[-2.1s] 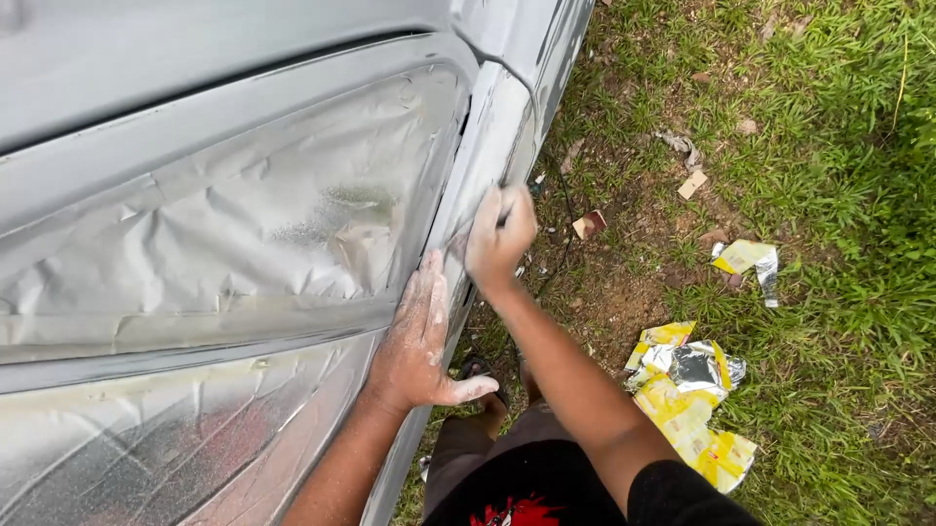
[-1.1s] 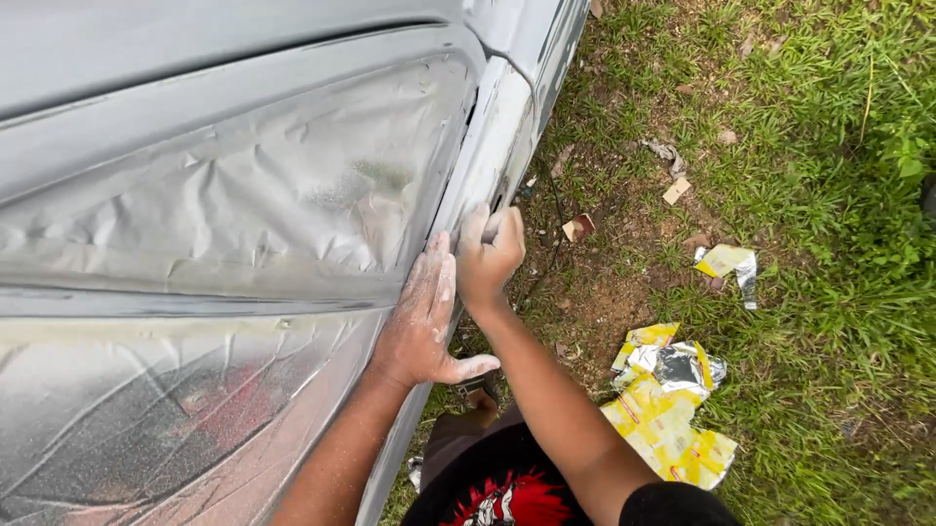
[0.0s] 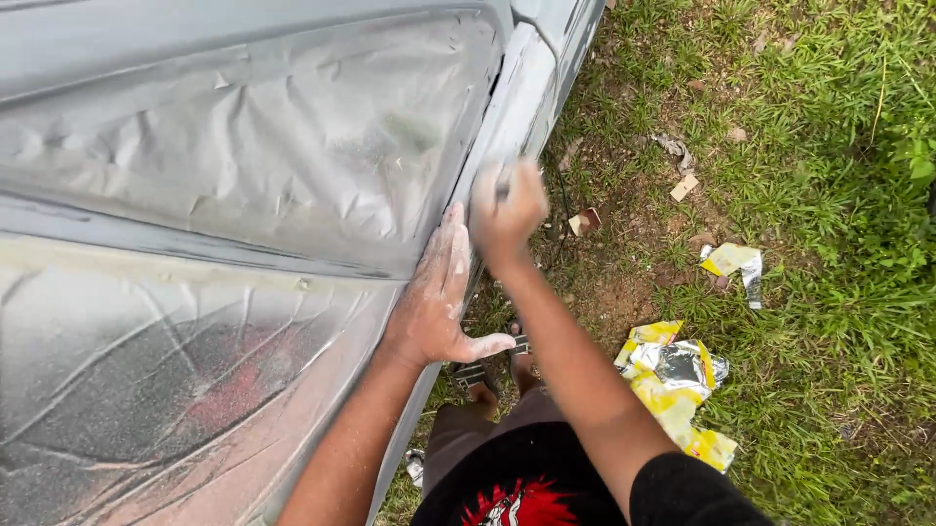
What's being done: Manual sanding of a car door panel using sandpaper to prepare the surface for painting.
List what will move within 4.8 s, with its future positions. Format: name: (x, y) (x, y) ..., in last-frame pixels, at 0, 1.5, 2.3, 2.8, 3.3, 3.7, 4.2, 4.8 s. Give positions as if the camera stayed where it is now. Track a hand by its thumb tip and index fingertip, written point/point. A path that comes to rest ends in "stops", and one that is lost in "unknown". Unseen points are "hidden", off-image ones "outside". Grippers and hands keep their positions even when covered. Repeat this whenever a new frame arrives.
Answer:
folded gray sandpaper: (499, 191) (514, 153) (470, 233) (473, 227) (498, 155) (520, 92) (502, 141) (449, 286)
left hand: (517, 342)/(463, 232) (495, 376)/(455, 288) (492, 378)/(449, 289) (491, 377)/(447, 286) (491, 375)/(448, 291) (490, 376)/(441, 295) (458, 401)/(393, 327) (442, 461)/(374, 336)
right hand: (498, 164)/(491, 196) (529, 120)/(514, 140) (497, 187)/(487, 212) (494, 189)/(490, 192) (523, 165)/(546, 145) (559, 61)/(548, 78) (538, 107)/(520, 126) (466, 257)/(463, 271)

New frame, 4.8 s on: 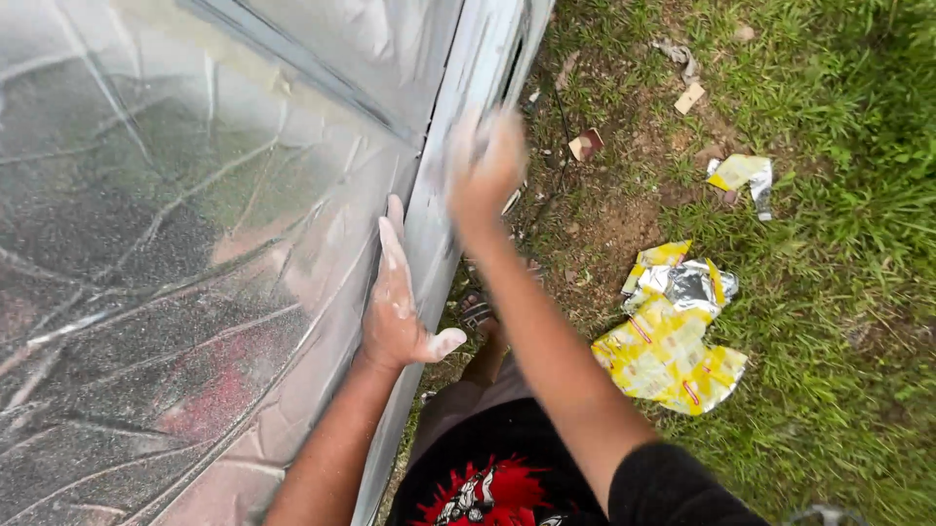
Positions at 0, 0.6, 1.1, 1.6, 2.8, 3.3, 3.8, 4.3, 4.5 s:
folded gray sandpaper: (461, 161) (431, 232) (442, 214) (435, 201) (484, 82) (463, 81) (477, 74) (459, 85) (427, 222)
left hand: (475, 344)/(382, 217) (474, 341)/(383, 221) (461, 338)/(381, 226) (459, 341)/(376, 227) (466, 334)/(383, 221) (477, 341)/(382, 215) (475, 342)/(383, 215) (457, 335)/(379, 221) (456, 341)/(378, 223)
right hand: (478, 122)/(475, 141) (451, 180)/(445, 209) (458, 165)/(462, 203) (462, 145)/(461, 186) (525, 63)/(503, 75) (501, 79)/(489, 98) (509, 51)/(517, 45) (473, 123)/(466, 151) (462, 155)/(459, 191)

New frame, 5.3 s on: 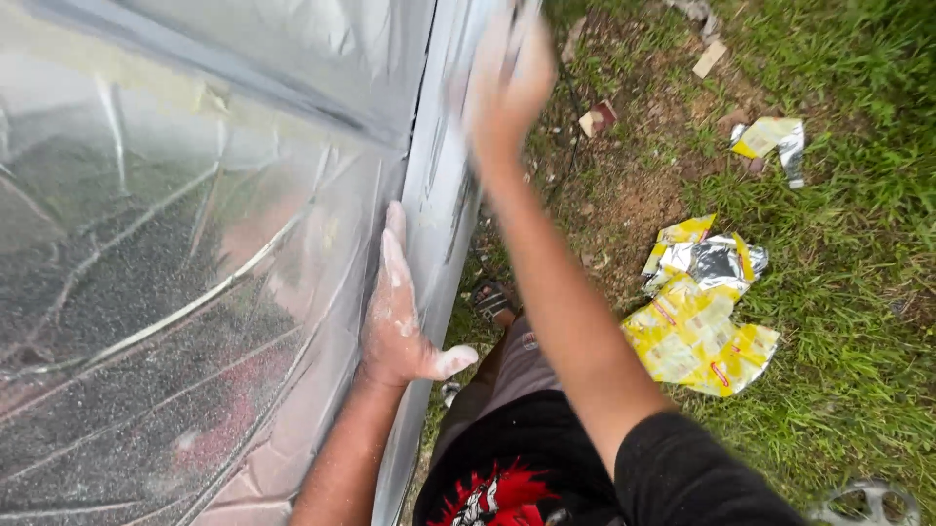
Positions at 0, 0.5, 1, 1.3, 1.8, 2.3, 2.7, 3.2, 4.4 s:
folded gray sandpaper: (472, 66) outside outside outside outside hidden hidden hidden hidden
left hand: (478, 356)/(387, 231) (541, 203)/(470, 63) (539, 207)/(451, 48) (537, 211)/(447, 53) (537, 223)/(443, 48) (538, 220)/(446, 43) (534, 208)/(446, 50) (536, 206)/(453, 42) (544, 209)/(447, 26)

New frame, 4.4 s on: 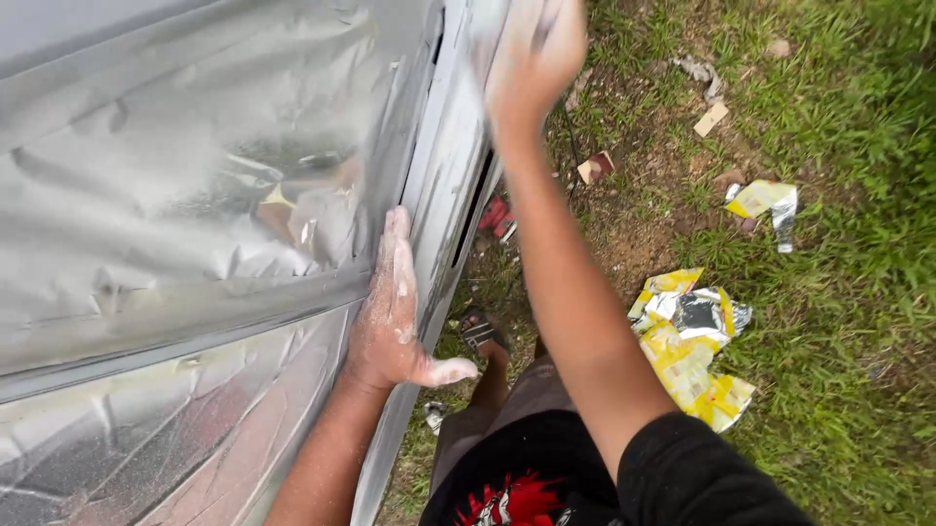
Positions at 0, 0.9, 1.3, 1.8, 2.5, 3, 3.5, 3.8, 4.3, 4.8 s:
folded gray sandpaper: hidden (477, 328) (493, 435) (497, 442) (422, 341) (410, 375) (417, 315) (413, 354) (421, 304) (405, 370)
left hand: (482, 381)/(404, 237) (485, 349)/(434, 270) (475, 439)/(476, 417) (478, 456)/(473, 421) (418, 454)/(362, 404) (415, 484)/(347, 399) (415, 488)/(345, 398) (414, 488)/(345, 399) (417, 478)/(348, 392) (420, 479)/(348, 392)

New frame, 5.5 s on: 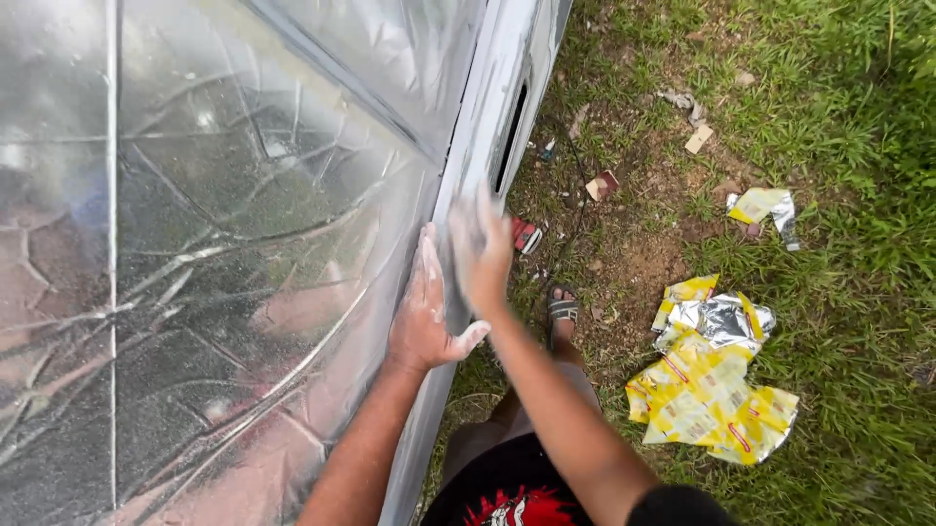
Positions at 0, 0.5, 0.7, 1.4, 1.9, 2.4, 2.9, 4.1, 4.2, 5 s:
folded gray sandpaper: (472, 229) (473, 227) (482, 180) (505, 108) outside (526, 31) outside (494, 203) (502, 151) (498, 195)
left hand: (491, 326)/(432, 239) (493, 327)/(433, 240) (491, 324)/(429, 240) (510, 271)/(454, 180) (527, 196)/(475, 108) (530, 196)/(479, 109) (529, 212)/(479, 119) (487, 189)/(456, 122) (480, 218)/(449, 155) (477, 269)/(446, 203)
right hand: (460, 197)/(492, 163) (455, 208)/(481, 177) (464, 167)/(488, 138) (471, 195)/(500, 164) outside outside outside (480, 190)/(509, 147) (492, 143)/(519, 109) (493, 185)/(508, 159)

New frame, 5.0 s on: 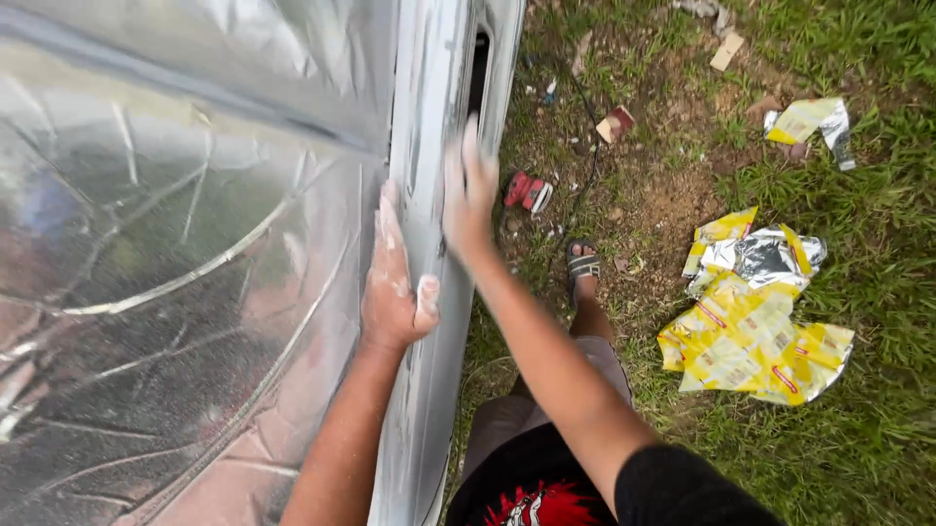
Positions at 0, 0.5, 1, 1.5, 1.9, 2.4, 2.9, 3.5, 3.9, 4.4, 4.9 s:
folded gray sandpaper: (465, 178) (447, 161) (468, 278) (479, 226) (482, 185) (467, 230) (467, 284) hidden hidden hidden hidden
left hand: (434, 279)/(391, 205) (425, 278)/(384, 205) (432, 280)/(388, 205) (438, 277)/(396, 203) (437, 279)/(393, 205) (445, 280)/(394, 200) (462, 276)/(420, 198) (480, 260)/(441, 186) (469, 266)/(423, 213) (491, 86)/(477, 8) outside
right hand: (457, 168)/(473, 133) (434, 171)/(458, 126) (456, 260)/(474, 221) (458, 227)/(484, 188) (468, 192)/(470, 154) (456, 225)/(468, 175) (454, 287)/(461, 240) (486, 209)/(488, 181) (485, 224)/(486, 198) (480, 215)/(492, 193) outside

